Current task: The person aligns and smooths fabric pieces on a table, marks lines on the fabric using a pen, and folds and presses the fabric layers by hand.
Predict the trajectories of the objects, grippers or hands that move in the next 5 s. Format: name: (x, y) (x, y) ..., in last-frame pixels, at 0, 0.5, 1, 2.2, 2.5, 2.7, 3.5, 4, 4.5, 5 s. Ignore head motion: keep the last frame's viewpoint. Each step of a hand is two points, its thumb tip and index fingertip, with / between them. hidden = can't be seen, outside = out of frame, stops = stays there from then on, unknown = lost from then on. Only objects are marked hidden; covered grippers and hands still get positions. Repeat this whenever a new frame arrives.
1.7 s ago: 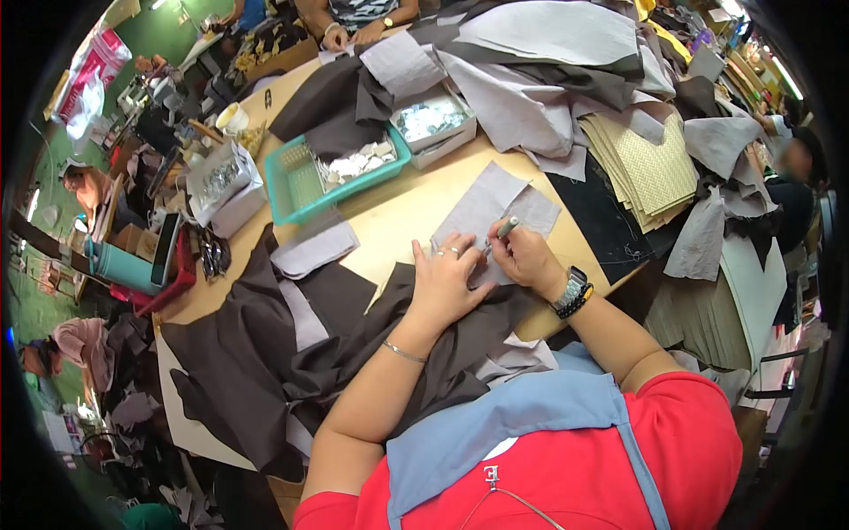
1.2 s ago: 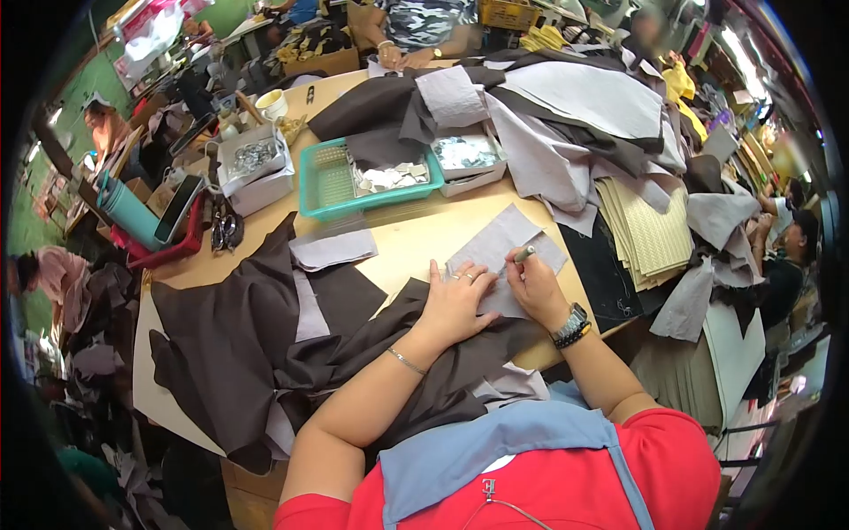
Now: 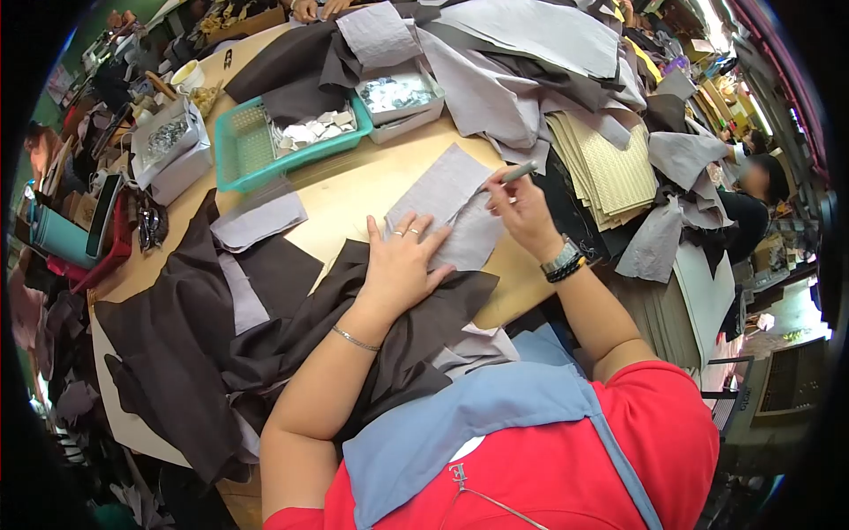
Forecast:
gray pen-like tool: (512, 175) (487, 193) (518, 161) (519, 148) (539, 153) (523, 170) (480, 207) (466, 213) (467, 220) (473, 216)
right hand: (491, 189)/(493, 181) (473, 205)/(474, 198) (499, 173)/(503, 169) (502, 162)/(506, 155) (518, 157)/(520, 153) (502, 178)/(505, 171) (452, 225)/(451, 217) (442, 235)/(440, 231) (446, 243)/(442, 241) (447, 236)/(447, 232)

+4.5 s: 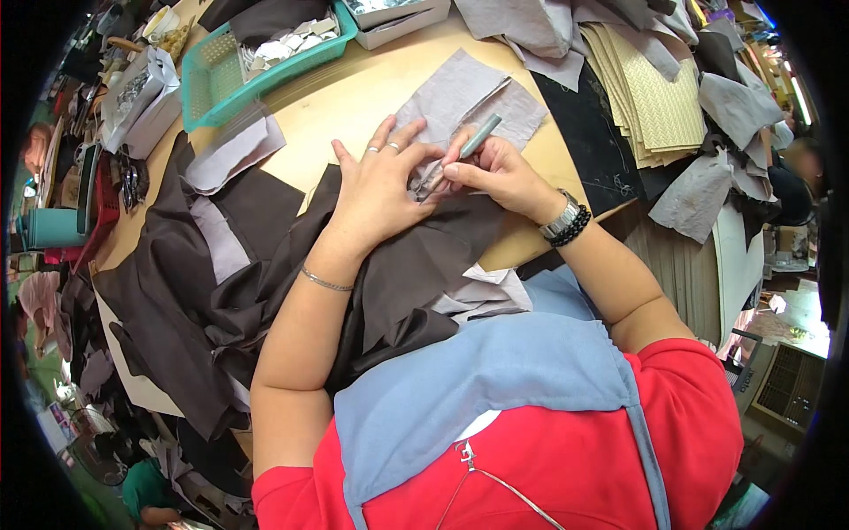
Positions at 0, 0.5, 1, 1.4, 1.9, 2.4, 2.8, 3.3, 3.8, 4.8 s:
gray pen-like tool: (475, 139) (483, 133) (469, 139) (573, 85) (596, 105) stops
dark brown garment with light gray lining: (417, 238) (416, 240) (414, 243) (415, 239) (418, 240) (423, 243) (424, 244) (426, 245) (425, 245) (458, 202)
right hand: (449, 167)/(444, 163) (451, 157)/(452, 152) (438, 168)/(434, 162) (563, 118)/(562, 100) (472, 175)/(465, 156) (491, 155)/(505, 128) (510, 143)/(526, 111) (510, 146)/(523, 110) (515, 143)/(526, 105) (530, 130)/(541, 112)

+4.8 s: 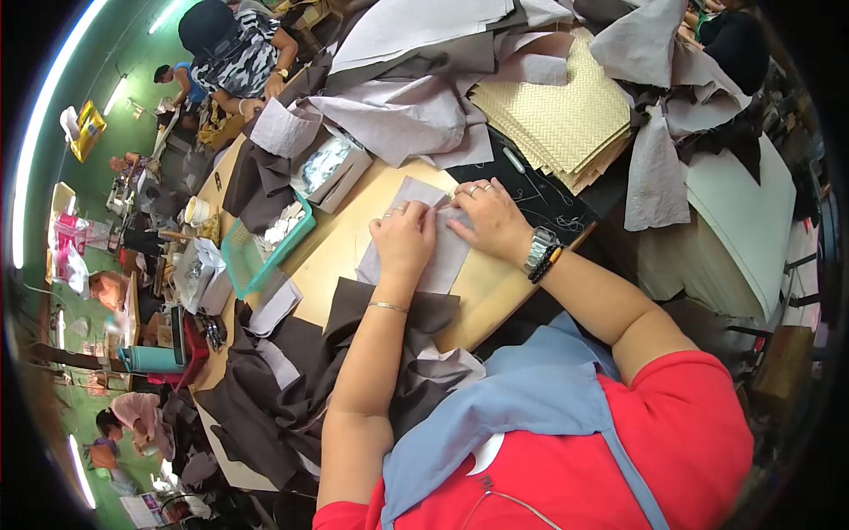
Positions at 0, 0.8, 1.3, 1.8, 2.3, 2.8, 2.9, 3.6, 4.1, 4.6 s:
dark brown garment with light gray lining: (418, 305) (415, 312) (412, 328) (412, 336) (413, 342) (415, 343) (415, 344) (407, 342) (410, 341) (417, 335)
left hand: (432, 214)/(426, 214) (428, 244)/(426, 235) (423, 264)/(420, 255) (413, 281)/(408, 271) (411, 285)/(405, 273) (412, 288)/(406, 273) (412, 289)/(406, 274) (405, 320)/(393, 307) (406, 321)/(393, 304) (415, 307)/(400, 288)
right hand: (451, 225)/(457, 203) (451, 233)/(440, 216) (449, 238)/(437, 221) (447, 257)/(434, 230) (444, 261)/(425, 239) (441, 267)/(421, 250) (439, 270)/(419, 254) (432, 286)/(405, 277) (448, 260)/(425, 246) (437, 238)/(424, 227)

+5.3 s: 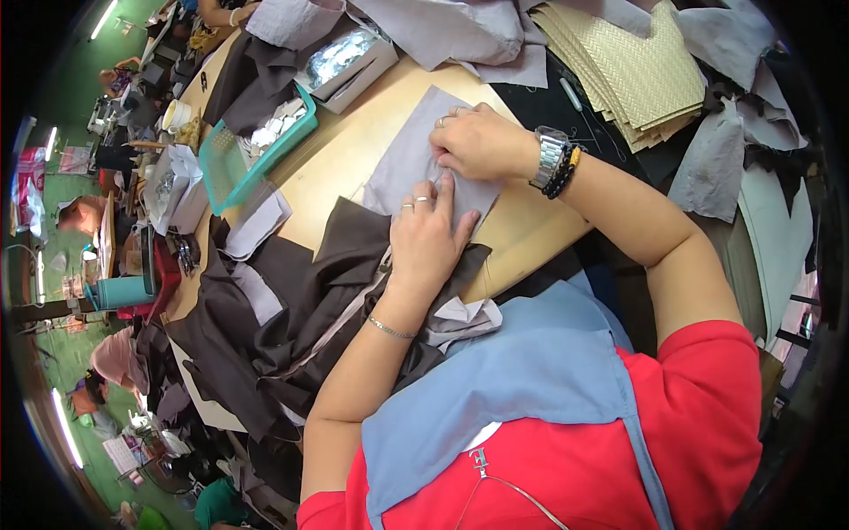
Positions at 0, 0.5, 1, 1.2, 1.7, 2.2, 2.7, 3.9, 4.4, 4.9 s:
dark brown garment with light gray lining: (382, 258) (381, 257) (384, 256) (384, 259) (383, 255) (381, 254) (383, 257) (397, 247) (396, 264) (390, 267)
left hand: (473, 217)/(447, 178) (473, 215)/(447, 177) (472, 217)/(445, 175) (471, 215)/(446, 176) (480, 206)/(448, 158) (481, 203)/(451, 148) (477, 234)/(448, 183) (437, 288)/(411, 255) (412, 295)/(383, 250) (385, 293)/(367, 259)
right hand: (444, 162)/(448, 153) (445, 161)/(449, 154) (471, 178)/(462, 159) (470, 180)/(460, 157) (473, 173)/(463, 146) (472, 168)/(466, 128) (466, 170)/(463, 125) (439, 243)/(424, 219) (489, 167)/(483, 128) (505, 154)/(495, 123)

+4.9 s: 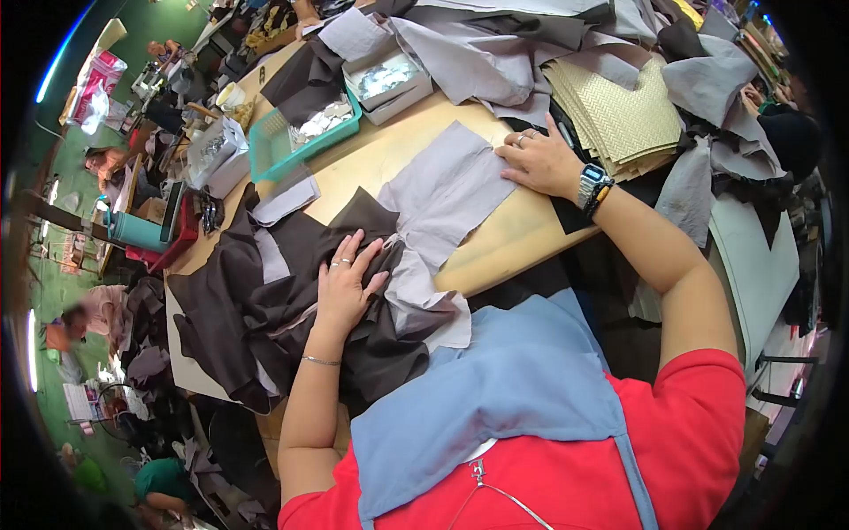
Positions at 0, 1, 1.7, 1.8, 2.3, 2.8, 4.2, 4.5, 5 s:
dark brown garment with light gray lining: (395, 252) (371, 210) (358, 201) (351, 210) (338, 217) (331, 221) (377, 215) stops
left hand: (386, 275)/(377, 242) (306, 241)/(238, 252) (378, 192)/(390, 188) (401, 206)/(407, 204) (449, 247)/(448, 228) (447, 251)/(454, 230) (427, 234)/(439, 219) (417, 236)/(427, 226) (450, 262)/(440, 237)
right hand: (505, 175)/(500, 151) (514, 166)/(499, 142) (459, 222)/(440, 194) (463, 228)/(444, 211) (462, 253)/(451, 241) (467, 253)/(454, 249) (488, 180)/(456, 186) (460, 202)/(440, 198) (440, 249)/(431, 224)

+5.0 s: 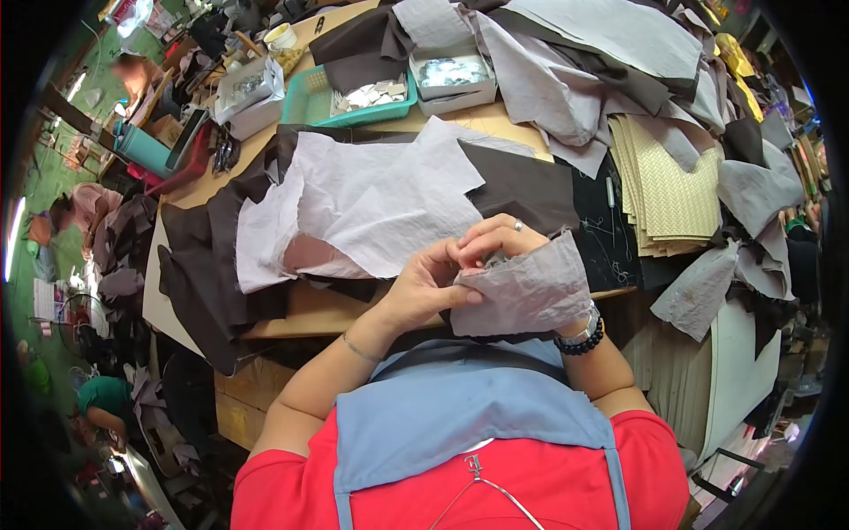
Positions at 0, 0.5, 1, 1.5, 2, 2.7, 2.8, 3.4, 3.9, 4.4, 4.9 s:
dark brown garment with light gray lining: (414, 219) (416, 216) (414, 194) (439, 203) (415, 230) (149, 320) (133, 400) (436, 277) (430, 281) stops
left hand: (474, 297)/(471, 267) (457, 269)/(440, 259) (429, 221)/(415, 233) (390, 145)/(375, 179) (283, 129)/(345, 89) (93, 227)/(89, 187) (72, 263)/(69, 208) (450, 208)/(449, 178) (453, 223)/(453, 195) (470, 242)/(465, 187) (463, 259)/(456, 202)
right hand: (469, 282)/(469, 254) (494, 274)/(490, 240) (488, 281)/(474, 221) (476, 246)/(456, 133) (404, 192)/(359, 88) unknown

